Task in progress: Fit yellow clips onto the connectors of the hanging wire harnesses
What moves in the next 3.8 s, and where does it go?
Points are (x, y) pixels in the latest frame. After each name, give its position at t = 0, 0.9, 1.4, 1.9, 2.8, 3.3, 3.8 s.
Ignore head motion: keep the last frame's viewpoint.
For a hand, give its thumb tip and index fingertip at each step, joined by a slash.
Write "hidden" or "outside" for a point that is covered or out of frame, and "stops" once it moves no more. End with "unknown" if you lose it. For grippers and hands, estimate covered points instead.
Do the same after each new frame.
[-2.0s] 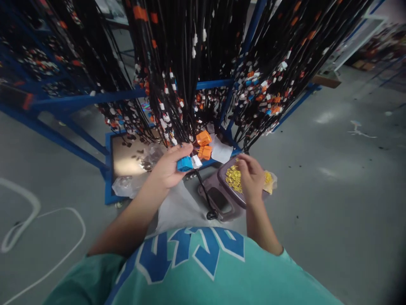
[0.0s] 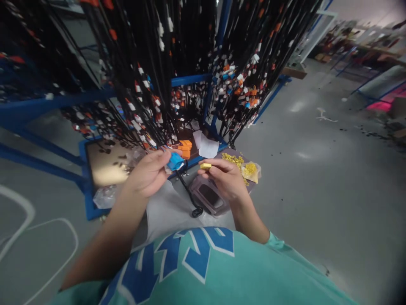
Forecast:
black wire harness with colored connectors: (160, 123) (146, 120) (144, 119) (142, 121) (144, 123) stops
wide yellow clip: (206, 166) (173, 168) (173, 165) hidden hidden hidden hidden
left hand: (175, 150)/(179, 152) (169, 143)/(173, 150) (172, 143)/(175, 153) (171, 149)/(175, 158) (169, 145)/(170, 151) (166, 145)/(167, 152) (164, 145)/(167, 152)
right hand: (209, 168)/(204, 162) (182, 168)/(171, 170) (178, 165)/(169, 163) (174, 164)/(168, 156) (172, 158)/(160, 155) (171, 162)/(158, 154) (169, 160)/(160, 154)

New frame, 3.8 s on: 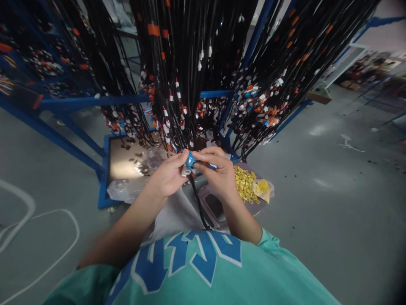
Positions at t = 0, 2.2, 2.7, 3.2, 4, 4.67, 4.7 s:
black wire harness with colored connectors: (183, 127) hidden (169, 119) (169, 116) stops
left hand: (192, 149)/(194, 156) (109, 151)/(120, 143) (157, 86)/(156, 102) (174, 110)/(172, 111) (177, 108)/(173, 112) (172, 105)/(170, 109) (172, 105)/(170, 109)

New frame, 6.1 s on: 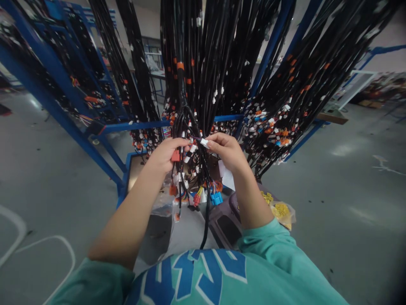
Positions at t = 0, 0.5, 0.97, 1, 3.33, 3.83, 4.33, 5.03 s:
black wire harness with colored connectors: (190, 138) (191, 138) (193, 138) (193, 138) hidden hidden (206, 146) (203, 145)
left hand: (190, 142)/(188, 147) (184, 141)/(190, 141) (178, 142)/(194, 135) (179, 144)/(193, 136) unknown
right hand: (205, 143)/(206, 143) (207, 142)/(207, 143) (211, 143)/(211, 143) (211, 143)/(211, 143) (273, 209)/(278, 209) (273, 209)/(278, 209) (274, 196)/(274, 198) (240, 177)/(242, 175)

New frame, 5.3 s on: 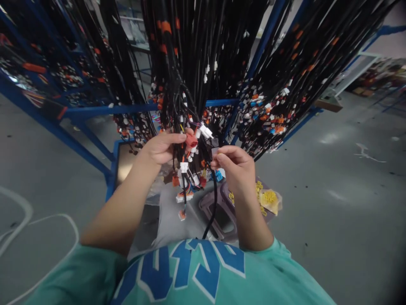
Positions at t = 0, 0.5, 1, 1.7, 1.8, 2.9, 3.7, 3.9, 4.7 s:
black wire harness with colored connectors: (186, 131) (190, 129) (192, 126) (192, 124) (191, 125) (178, 136) (177, 138) (175, 139) (174, 141)
left hand: (189, 139)/(190, 134) (195, 136)/(194, 133) (198, 136)/(198, 130) (198, 137)/(198, 133) (199, 137)/(198, 133) (174, 143)/(180, 136) (181, 155)/(181, 150) (177, 157)/(176, 156) (173, 160)/(171, 157)
right hand: (217, 155)/(218, 152) (209, 146)/(208, 144) (207, 142)/(204, 145) (198, 141)/(206, 142) (197, 139)/(205, 143) (186, 158)/(184, 165) (179, 164)/(185, 167) (184, 163)/(191, 167) (198, 159)/(199, 157)

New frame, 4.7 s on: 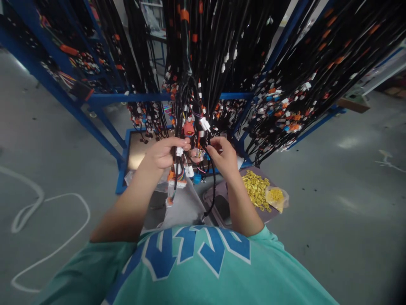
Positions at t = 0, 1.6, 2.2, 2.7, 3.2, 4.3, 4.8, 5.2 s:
black wire harness with colored connectors: (188, 127) (196, 127) (200, 124) (199, 124) (204, 124) stops
left hand: (187, 145)/(186, 142) (202, 152)/(202, 150) (203, 152)/(202, 149) (201, 151)/(200, 148) (207, 153)/(206, 149) (210, 154)/(210, 151) stops
right hand: (209, 147)/(210, 145) (211, 156)/(214, 136) unknown

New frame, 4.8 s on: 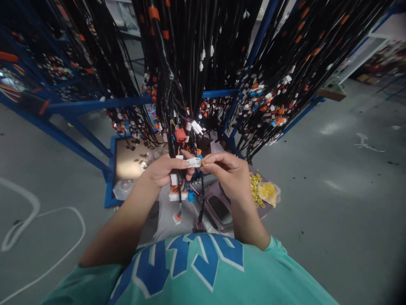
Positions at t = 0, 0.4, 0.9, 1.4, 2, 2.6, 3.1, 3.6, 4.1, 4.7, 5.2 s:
small yellow clip: (203, 163) (199, 162) (200, 165) (200, 167) (200, 171) (200, 168) (199, 169) hidden hidden hidden hidden
left hand: (191, 166)/(192, 164) (192, 166)/(193, 163) (193, 169)/(195, 164) (194, 171)/(193, 165) (191, 174)/(194, 169) (193, 172)/(195, 167) (192, 173)/(194, 167) (190, 174)/(193, 170) (185, 165)/(196, 160) (183, 165)/(193, 158) (185, 169)/(186, 167)
right hand: (204, 164)/(204, 165) (203, 160)/(199, 165) (199, 163)/(200, 167) (198, 167)/(197, 163) (198, 172)/(200, 169) (203, 167)/(200, 171) (201, 168)/(202, 174) (196, 172)/(198, 171) (201, 161)/(204, 163) (193, 178)/(195, 167) (184, 184)/(183, 171)

